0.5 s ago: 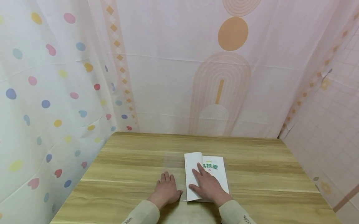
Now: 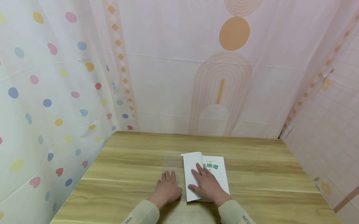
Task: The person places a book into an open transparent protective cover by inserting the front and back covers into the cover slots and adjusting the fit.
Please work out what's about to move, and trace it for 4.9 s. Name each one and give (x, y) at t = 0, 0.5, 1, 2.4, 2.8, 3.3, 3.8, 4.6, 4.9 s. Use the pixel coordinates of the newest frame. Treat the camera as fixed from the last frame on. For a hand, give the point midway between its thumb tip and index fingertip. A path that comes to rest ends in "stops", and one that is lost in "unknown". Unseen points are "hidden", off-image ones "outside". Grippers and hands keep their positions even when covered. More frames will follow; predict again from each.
transparent plastic book cover: (180, 175) (180, 174) (180, 174) (176, 168) (176, 168) (177, 167) (177, 170) stops
left hand: (168, 178) (169, 174) (169, 173) (177, 178) (176, 178) (173, 176) (167, 177) stops
right hand: (182, 176) (183, 176) (182, 177) (178, 180) (180, 187) unknown

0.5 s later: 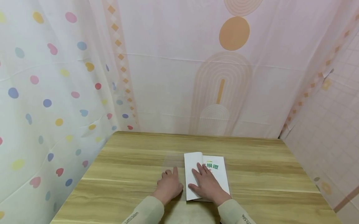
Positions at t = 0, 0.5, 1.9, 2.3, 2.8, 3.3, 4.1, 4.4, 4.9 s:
transparent plastic book cover: (181, 174) (180, 174) (176, 168) stops
left hand: (169, 174) (169, 173) (177, 178) (176, 178) (173, 177) (167, 177) stops
right hand: (183, 176) (182, 177) (178, 180) (180, 187) unknown

